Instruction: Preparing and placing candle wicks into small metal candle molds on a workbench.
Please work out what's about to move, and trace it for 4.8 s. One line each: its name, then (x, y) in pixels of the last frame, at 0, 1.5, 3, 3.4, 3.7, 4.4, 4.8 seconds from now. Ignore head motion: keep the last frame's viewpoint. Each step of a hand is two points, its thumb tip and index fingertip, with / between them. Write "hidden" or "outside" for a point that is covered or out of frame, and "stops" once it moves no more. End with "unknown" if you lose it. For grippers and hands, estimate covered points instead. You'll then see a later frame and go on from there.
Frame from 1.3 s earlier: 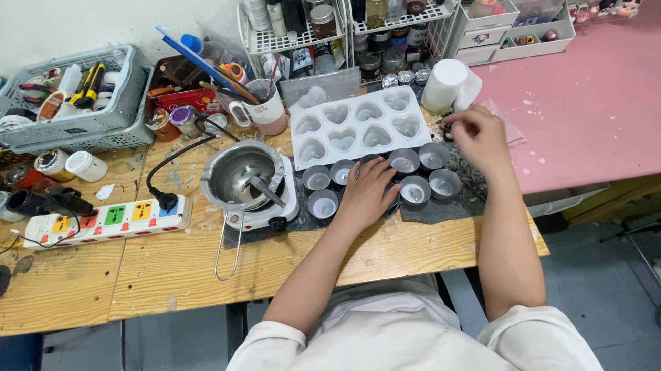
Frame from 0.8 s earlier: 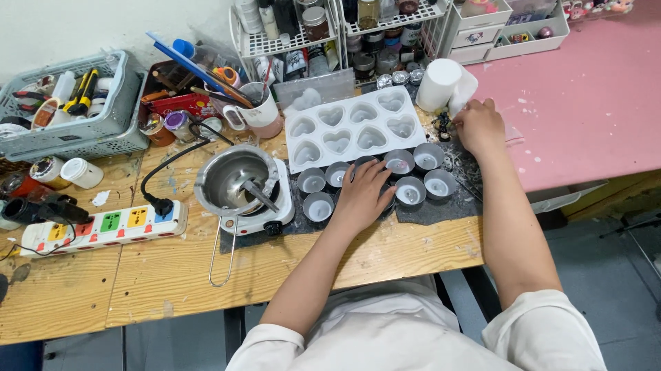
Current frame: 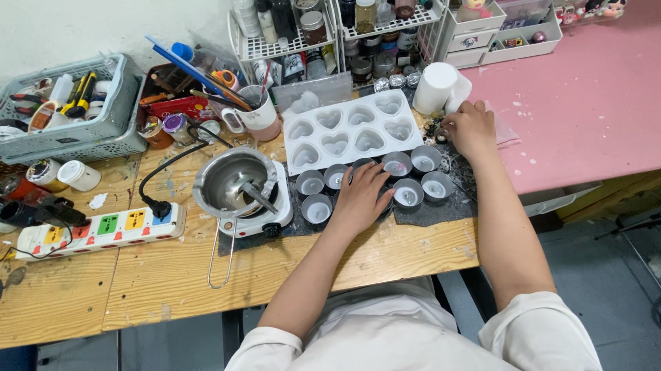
left hand: (392, 193)/(387, 174) (408, 180)/(410, 157) (413, 186)/(421, 167) (411, 181)/(415, 161) (410, 180)/(413, 160) (402, 170)/(403, 151) (389, 181)/(387, 162)
right hand: (446, 130)/(445, 125) (428, 160)/(425, 151) (445, 129)/(442, 122) (441, 143)/(442, 135) (430, 142)/(432, 123) (431, 136)/(433, 127) (419, 141)/(421, 128)

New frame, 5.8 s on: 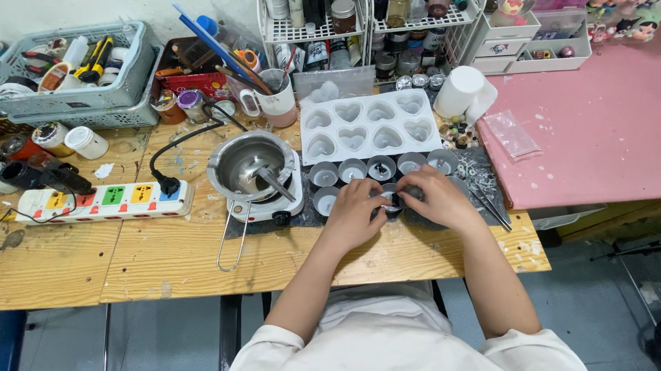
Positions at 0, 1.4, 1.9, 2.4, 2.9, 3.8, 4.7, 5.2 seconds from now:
small black wick piece: hidden hidden hidden hidden (453, 119) (355, 154) (350, 163) (349, 164)
left hand: (382, 215)/(386, 207) (389, 193)/(391, 182) (446, 150)/(442, 147) (446, 145)/(443, 137) (452, 121)/(450, 120) (351, 157)/(349, 152) (341, 171)/(347, 160) (340, 168)/(343, 154)
right hand: (403, 197)/(402, 189) (466, 136)/(460, 132) (463, 140)/(460, 133) (449, 144)/(458, 127) (450, 129)/(457, 110) (362, 159)/(361, 151) (358, 167)/(357, 162) (359, 171)/(353, 163)

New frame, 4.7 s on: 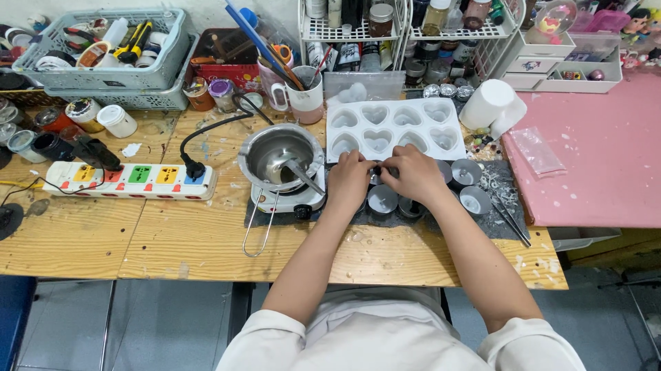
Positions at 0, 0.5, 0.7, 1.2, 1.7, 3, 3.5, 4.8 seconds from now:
small metal candle cup: (375, 174) (375, 174) (375, 174) (375, 174) (375, 174) (386, 159) (389, 158) (392, 164)
small black wick piece: (377, 169) (376, 169) (376, 169) (378, 168) (378, 169) (384, 153) (389, 149) (389, 157)
left hand: (367, 175)/(374, 165) (365, 172)/(370, 159) (365, 173)/(370, 158) (365, 174)/(371, 158) (365, 173)/(371, 159) (372, 151)/(371, 145) (375, 150)/(376, 151) (383, 158)/(384, 146)
right hand: (385, 173)/(384, 168) (385, 178)/(380, 169) (390, 177)/(382, 169) (388, 180)/(382, 175) (388, 178)/(382, 174) (395, 151)/(399, 151) (399, 151)/(401, 144) (395, 157)/(402, 146)

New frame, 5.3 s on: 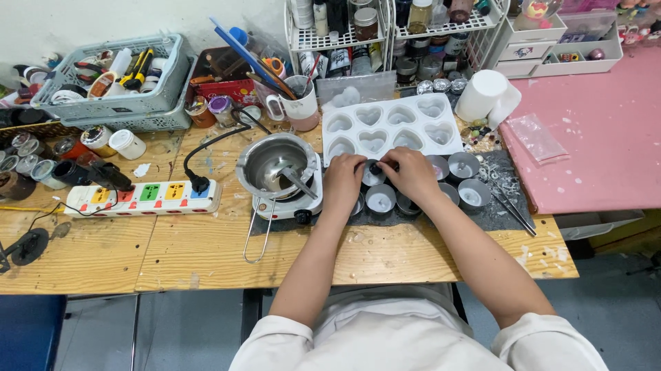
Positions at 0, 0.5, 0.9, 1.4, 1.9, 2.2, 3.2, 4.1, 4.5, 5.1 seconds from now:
small metal candle cup: (380, 200) (380, 200) (381, 201) (389, 164) (390, 155) (390, 159) (387, 163) (385, 168) stops
small black wick piece: hidden hidden hidden hidden hidden hidden (403, 147) (381, 159) stops
left hand: (363, 166)/(363, 159) (366, 168)/(366, 162) (367, 165)/(368, 158) (382, 159)/(383, 145) (396, 173)/(381, 136) (396, 176)/(382, 138) (390, 181)/(386, 144) (392, 183)/(385, 148) stops
right hand: (380, 166)/(384, 163) (380, 168)/(390, 168) (390, 191)/(397, 187) (404, 163)/(411, 164) (416, 139)/(416, 142) (486, 138)/(486, 125) (408, 155)/(404, 143) (394, 168)/(386, 162) (397, 166)/(390, 158) (398, 173)/(389, 164)

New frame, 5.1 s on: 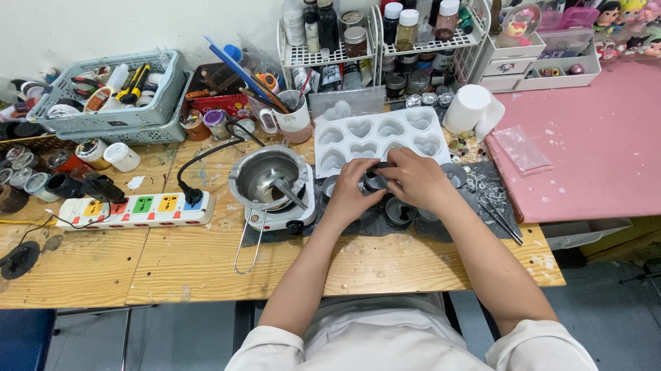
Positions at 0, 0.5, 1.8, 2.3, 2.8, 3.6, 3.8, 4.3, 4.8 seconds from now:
small metal candle cup: (377, 178) (379, 175) (367, 207) stops
small metal candle cup: hidden hidden hidden (346, 220) (370, 193) (374, 167) stops
small black wick piece: (374, 173) (374, 169) hidden hidden hidden (364, 210) stops
left hand: (382, 193)/(378, 160) (383, 190)/(377, 157) (357, 167)/(361, 169) (351, 162)/(358, 173) (350, 160)/(368, 173) (358, 159)/(377, 166) (359, 158)/(373, 162) stops
right hand: (390, 183)/(381, 174) (393, 176)/(383, 163) (354, 220)/(360, 197) (343, 238)/(348, 196) (375, 213)/(373, 175) (391, 173)/(394, 136) (445, 130)/(454, 118) (468, 158)/(464, 148) (469, 153)/(469, 148)

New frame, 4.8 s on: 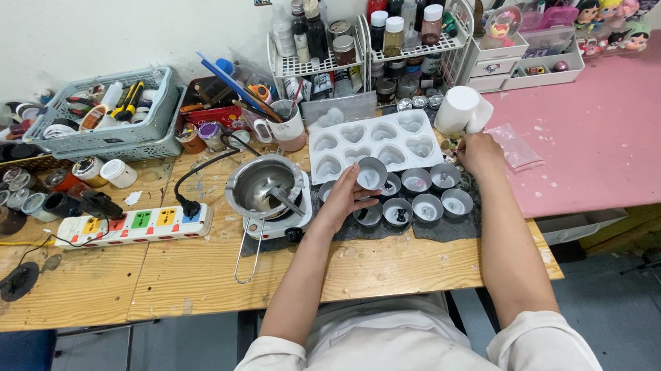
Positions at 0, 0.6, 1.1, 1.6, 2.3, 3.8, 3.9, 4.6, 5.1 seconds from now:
small metal candle cup: (370, 174) (375, 183) (376, 187) (375, 186) (374, 184) hidden hidden (337, 218) (337, 218)
small metal candle cup: (427, 208) (427, 208) (427, 208) (427, 208) (427, 208) (427, 208) (427, 208) (427, 207) (416, 194)
left hand: (354, 164)/(366, 165) (358, 171)/(367, 169) (365, 177)/(373, 176) (364, 176)/(372, 174) (358, 174)/(368, 171) (358, 177)/(359, 172) (369, 186)/(369, 178) (410, 226)/(407, 200) (401, 203)/(401, 190)
right hand: (461, 154)/(461, 149) (387, 184)/(384, 175) (382, 191)/(382, 184) (384, 193)/(382, 185) (380, 178)/(384, 167) (391, 193)/(392, 186) (406, 195)/(411, 182) (428, 227)/(425, 189) (419, 216)/(416, 177)

